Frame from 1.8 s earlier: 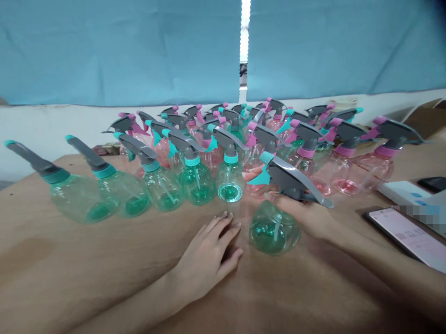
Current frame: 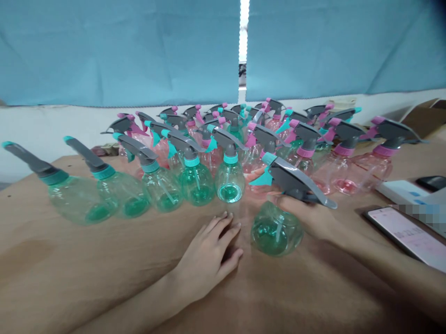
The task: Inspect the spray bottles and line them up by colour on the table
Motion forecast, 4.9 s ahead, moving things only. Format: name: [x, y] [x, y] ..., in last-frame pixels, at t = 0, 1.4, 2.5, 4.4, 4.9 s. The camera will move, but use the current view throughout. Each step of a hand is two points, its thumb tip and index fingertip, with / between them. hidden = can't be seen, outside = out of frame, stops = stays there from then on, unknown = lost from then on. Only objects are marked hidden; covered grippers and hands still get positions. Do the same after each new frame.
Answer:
green spray bottle with grey and teal trigger: [279, 219] [281, 219] [286, 225] outside outside
left hand: [238, 250]/[240, 226] [239, 249]/[241, 226] [240, 248]/[240, 225] outside/[47, 286] outside
right hand: [271, 197]/[259, 187] [272, 197]/[260, 185] [276, 199]/[278, 195] outside outside

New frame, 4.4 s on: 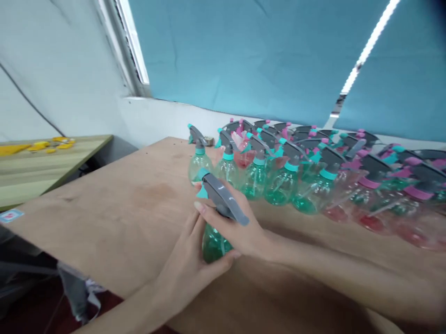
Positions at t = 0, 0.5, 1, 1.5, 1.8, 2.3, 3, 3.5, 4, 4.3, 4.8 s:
green spray bottle with grey and teal trigger: [218, 233] [161, 187] [171, 165] [177, 163] [178, 156] stops
green spray bottle with grey and teal trigger: [200, 161] [200, 161] [198, 167] [199, 168] [197, 170] [203, 197] [311, 244] [351, 240] [370, 232] [371, 230] [374, 231]
left hand: [233, 247]/[219, 202] [167, 191]/[157, 176] [176, 167]/[168, 154] [181, 165]/[171, 152] [178, 170]/[163, 154] [196, 219]/[191, 192] [347, 294]/[325, 227] [383, 286]/[366, 232] [335, 267]/[327, 220] [330, 257]/[324, 225] [326, 254]/[325, 227]
right hand: [198, 209]/[196, 187] [184, 171]/[187, 158] [186, 142]/[196, 129] [191, 143]/[195, 132] [190, 144]/[193, 132] [191, 170]/[193, 151] [351, 255]/[336, 201] [386, 210]/[371, 199] [378, 195]/[368, 191] [379, 195]/[372, 192] [393, 192]/[399, 209]

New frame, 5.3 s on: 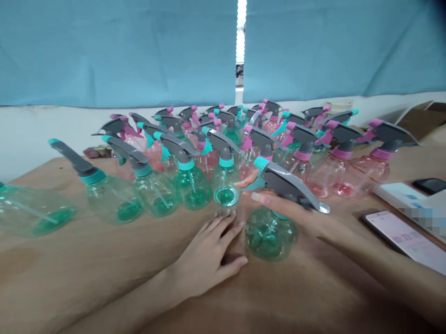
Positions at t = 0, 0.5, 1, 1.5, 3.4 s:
green spray bottle with grey and teal trigger: [273, 224] [271, 225] [267, 227] [265, 229] [268, 231]
right hand: [251, 198]/[247, 190] [250, 207]/[246, 186] [244, 207]/[243, 182] [249, 211]/[238, 196] [260, 212]/[256, 216]

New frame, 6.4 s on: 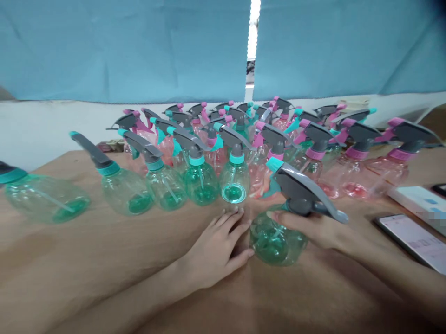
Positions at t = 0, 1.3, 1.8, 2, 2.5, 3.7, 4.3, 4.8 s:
right hand: [273, 212]/[261, 200] [263, 203]/[247, 168] [261, 202]/[253, 204] [257, 207]/[251, 180] [257, 211]/[250, 182] unknown

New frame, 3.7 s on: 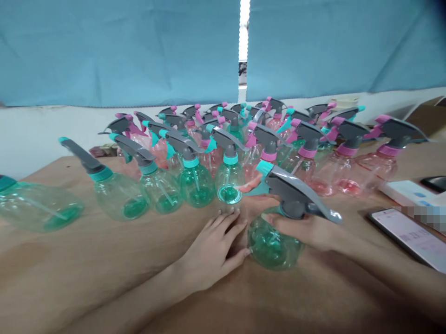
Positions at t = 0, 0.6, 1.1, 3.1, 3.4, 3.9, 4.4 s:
green spray bottle with grey and teal trigger: hidden [274, 228] [274, 228] [277, 235] [274, 240] [219, 275] [115, 319]
left hand: [248, 252]/[246, 225] [247, 252]/[247, 224] [248, 258]/[246, 223] [253, 271]/[252, 220] [254, 280]/[247, 224] [219, 293]/[212, 243] [154, 331]/[137, 274]

